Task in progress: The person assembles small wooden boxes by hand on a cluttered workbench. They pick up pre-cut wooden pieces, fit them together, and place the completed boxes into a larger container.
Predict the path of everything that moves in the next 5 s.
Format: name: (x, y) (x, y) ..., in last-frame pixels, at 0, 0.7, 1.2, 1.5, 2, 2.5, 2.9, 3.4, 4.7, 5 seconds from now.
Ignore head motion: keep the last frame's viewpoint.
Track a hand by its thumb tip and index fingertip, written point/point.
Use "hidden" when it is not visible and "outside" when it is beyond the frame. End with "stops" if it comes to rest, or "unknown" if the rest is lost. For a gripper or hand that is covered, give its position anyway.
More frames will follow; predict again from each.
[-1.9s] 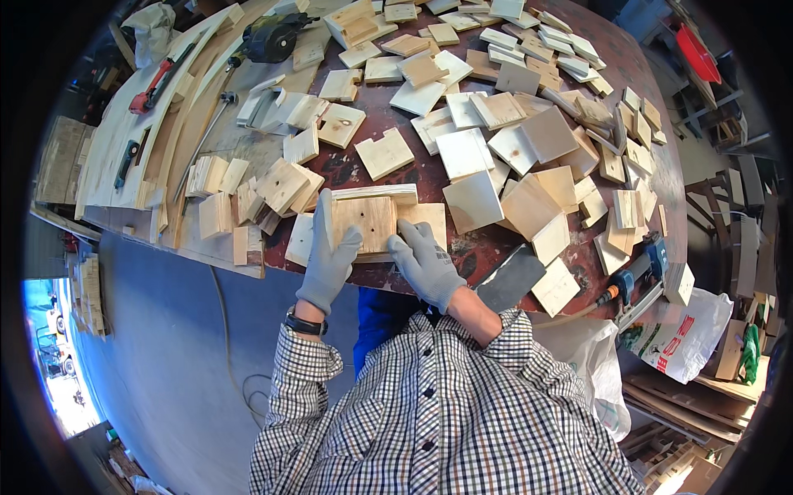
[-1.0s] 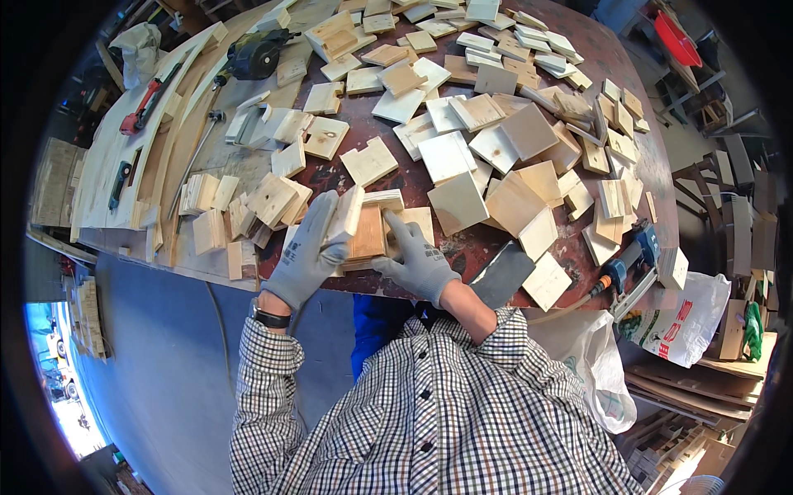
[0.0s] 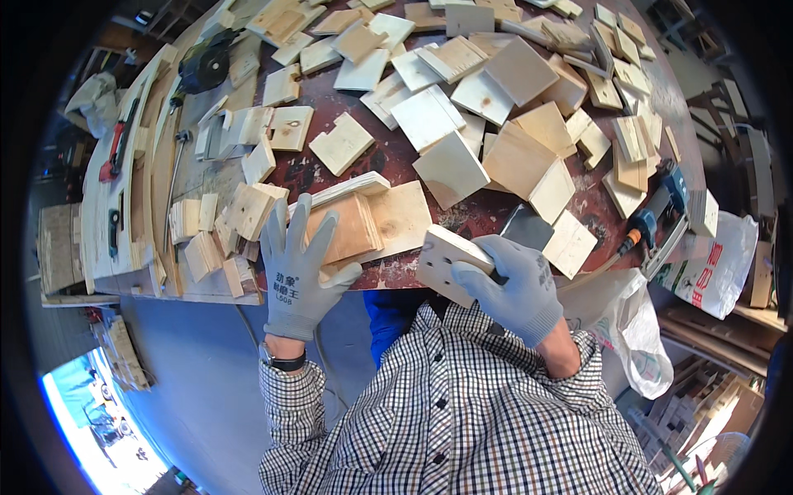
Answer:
plywood square with four holes: (452, 266) (452, 207) (470, 199) stops
reddish-brown plywood block: (337, 21) (337, 21) (337, 21) (337, 21) (337, 21) (336, 29) (331, 57) (321, 82) stops
grey square wooden board: (470, 20) (470, 20) (470, 20) (470, 20) (470, 20) (470, 20) (470, 20) (466, 24) (474, 21) (483, 29)
left hand: (358, 266)/(328, 217) (345, 269)/(327, 216) (354, 273)/(333, 223) (362, 273)/(339, 228) (359, 268)/(351, 225) (362, 266)/(355, 225) (360, 266)/(352, 223) (363, 269)/(350, 228) (362, 269)/(344, 228) (366, 269)/(343, 228)
right hand: (457, 273)/(467, 250) (469, 227)/(474, 191) (480, 176)/(483, 135) (462, 41)/(456, 11) (364, 36)/(366, 10) (349, 37)/(354, 22) (370, 77)/(359, 52) (475, 36)/(470, 15) (459, 13)/(456, 14) (509, 42)/(501, 28)

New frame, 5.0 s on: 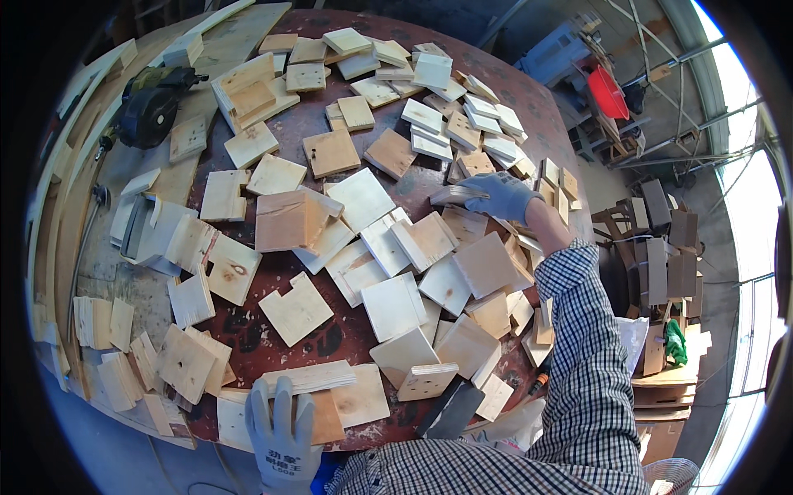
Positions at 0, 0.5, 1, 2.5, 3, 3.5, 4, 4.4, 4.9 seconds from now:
tan wooden block with dark holes: (477, 165) (475, 171) (443, 180) (406, 200) stops
plain tan plywood square: (463, 131) (463, 131) (463, 131) (444, 155) (502, 192) (408, 382) (302, 396) (303, 396) (283, 397)
left hand: (319, 431)/(304, 402) (319, 434)/(304, 397) (318, 434)/(303, 400) (320, 437)/(304, 400) (319, 424)/(301, 394) (309, 421)/(264, 385) (308, 433)/(269, 400) (304, 428)/(277, 382) (295, 419)/(275, 370)
right hand: (470, 207)/(464, 186) (473, 177)/(491, 158) (472, 170)/(467, 154) (439, 175)/(459, 145) (568, 236)/(496, 185) (398, 437)/(426, 361) (307, 431)/(323, 390) (326, 424)/(330, 385) (314, 416)/(327, 378)

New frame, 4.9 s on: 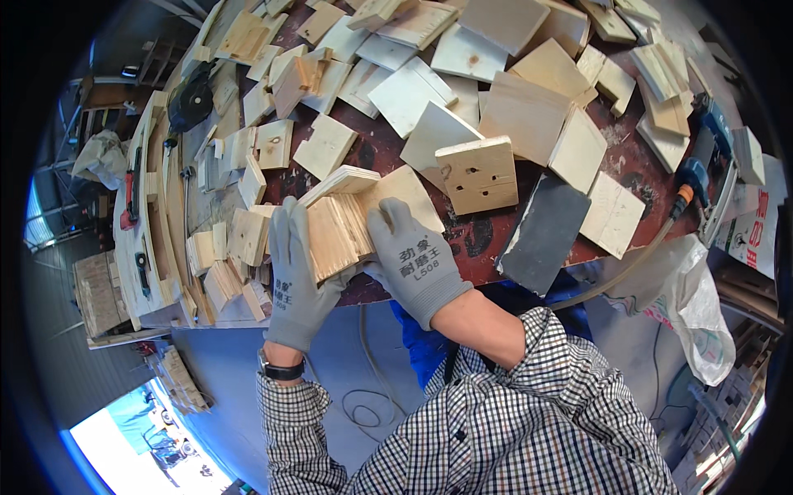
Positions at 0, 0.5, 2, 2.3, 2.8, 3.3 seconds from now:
plain tan plywood square: (326, 239) (302, 246) (302, 256) (307, 254) (309, 247) (308, 246)
left hand: (350, 265)/(297, 205) (343, 285)/(278, 216) (342, 286)/(279, 220) (349, 277)/(283, 218) (349, 273)/(282, 217) (348, 270)/(283, 216)
right hand: (377, 262)/(378, 210) (371, 270)/(374, 228) (372, 283)/(371, 255) (382, 280)/(380, 250) (375, 267)/(376, 235) (375, 265)/(377, 240)

